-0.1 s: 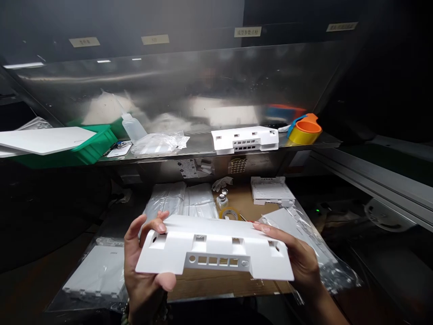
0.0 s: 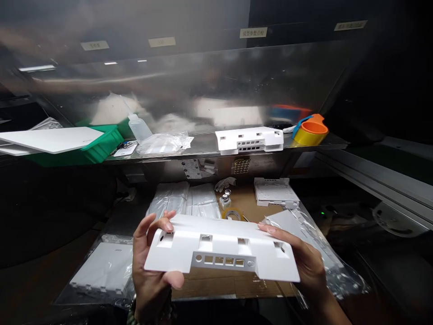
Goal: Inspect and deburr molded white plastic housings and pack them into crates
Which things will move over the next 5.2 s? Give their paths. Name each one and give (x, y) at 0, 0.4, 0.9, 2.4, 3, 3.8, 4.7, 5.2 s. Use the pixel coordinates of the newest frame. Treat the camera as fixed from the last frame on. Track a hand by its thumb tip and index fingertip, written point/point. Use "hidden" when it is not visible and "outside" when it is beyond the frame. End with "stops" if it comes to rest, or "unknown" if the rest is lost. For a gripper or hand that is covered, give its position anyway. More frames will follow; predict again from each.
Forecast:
white molded plastic housing: (222, 251) (230, 254) (226, 240) (232, 240) (230, 241) (235, 238) (164, 264) (160, 251)
left hand: (179, 281)/(155, 215) (119, 243)/(154, 204) (165, 213)/(192, 201) (180, 221)/(169, 203) (206, 230)/(173, 203) (205, 245)/(207, 247) (159, 280)/(159, 270) (158, 268)/(158, 259)
right hand: (275, 252)/(270, 233) (283, 257)/(275, 242) (285, 244)/(279, 231) (284, 271)/(281, 253) (281, 272)/(279, 252) (287, 247)/(286, 225) (226, 220)/(229, 217) (225, 201)/(229, 198)

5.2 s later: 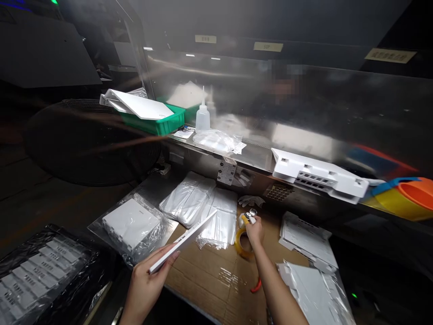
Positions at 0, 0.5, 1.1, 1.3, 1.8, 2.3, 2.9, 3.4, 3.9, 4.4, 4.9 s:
white molded plastic housing: (183, 241) (187, 241) (192, 242) (198, 243) (208, 250) (211, 251) (216, 255) (223, 257) (230, 244) (223, 242) (215, 243)
small white wipe: (250, 218) (254, 219) (251, 212) (240, 219) (225, 256) (220, 268) (241, 248) (284, 249) (246, 264) (197, 308) (202, 312)
left hand: (177, 256)/(179, 247) (180, 257)/(183, 247) (183, 263)/(188, 250) (187, 266)/(195, 252) (197, 274)/(214, 263) (200, 276)/(216, 267) (205, 276)/(218, 270) (207, 271)/(208, 261) (154, 242)/(195, 218) (207, 232)/(204, 211) unknown
right hand: (247, 219)/(252, 218) (254, 219)/(258, 220) (250, 214)/(251, 213) (244, 225)/(241, 222) (233, 260)/(226, 259) (230, 268)/(224, 267) (246, 248)/(241, 249) (291, 259)/(281, 247) (250, 274)/(247, 263) (216, 314)/(207, 308) (214, 312)/(209, 310)

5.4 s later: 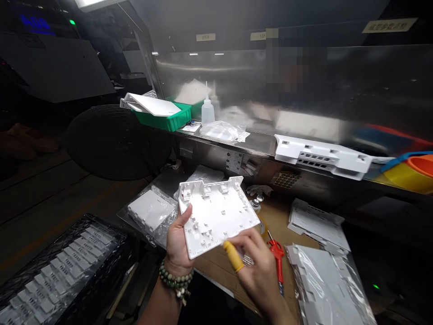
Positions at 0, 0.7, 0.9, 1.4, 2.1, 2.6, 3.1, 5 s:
white molded plastic housing: (216, 216) (201, 223) (200, 225) (201, 242) (205, 243) (209, 235) (214, 249) hidden
red air blow gun: (277, 252) (277, 252) (277, 252) (277, 252) (277, 252) (277, 252) (277, 252) (199, 298)
small white wipe: (225, 242) (256, 235) (253, 235) (262, 204) (236, 218) (218, 222) (242, 221) hidden
left hand: (193, 205)/(200, 196) (161, 211)/(177, 196) (160, 214)/(181, 199) (166, 234)/(177, 218) (207, 239)/(204, 216) (214, 236)/(212, 216) (208, 235)/(201, 215) unknown
right hand: (235, 249)/(229, 247) (267, 238)/(260, 233) (264, 242)/(255, 237) (272, 211)/(266, 208) (243, 223)/(240, 218) (229, 227)/(225, 222) (247, 216)/(245, 213) outside/(208, 314)

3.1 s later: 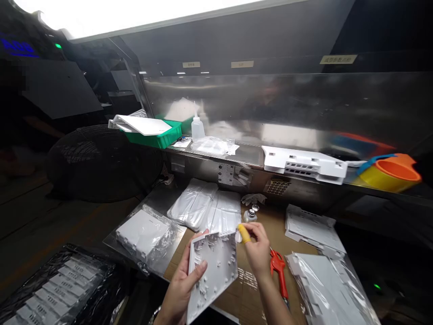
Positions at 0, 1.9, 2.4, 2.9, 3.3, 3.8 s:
white molded plastic housing: (213, 271) hidden hidden hidden (257, 284) (299, 313)
red air blow gun: (277, 265) outside (235, 303) (261, 283) (277, 270) (277, 270)
right hand: (244, 229)/(242, 226) outside unknown

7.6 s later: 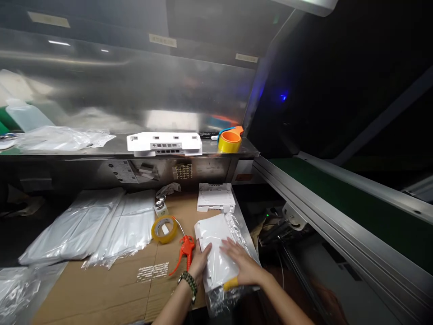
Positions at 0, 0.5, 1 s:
white molded plastic housing: (218, 248) (219, 250) outside
stack of bagged white housings: (225, 264) (216, 265) outside
clear plastic bag: (222, 257) (219, 258) outside
left hand: (211, 240)/(204, 236) (215, 248)/(214, 241) outside
right hand: (227, 278)/(222, 244) (230, 255)/(241, 248) outside

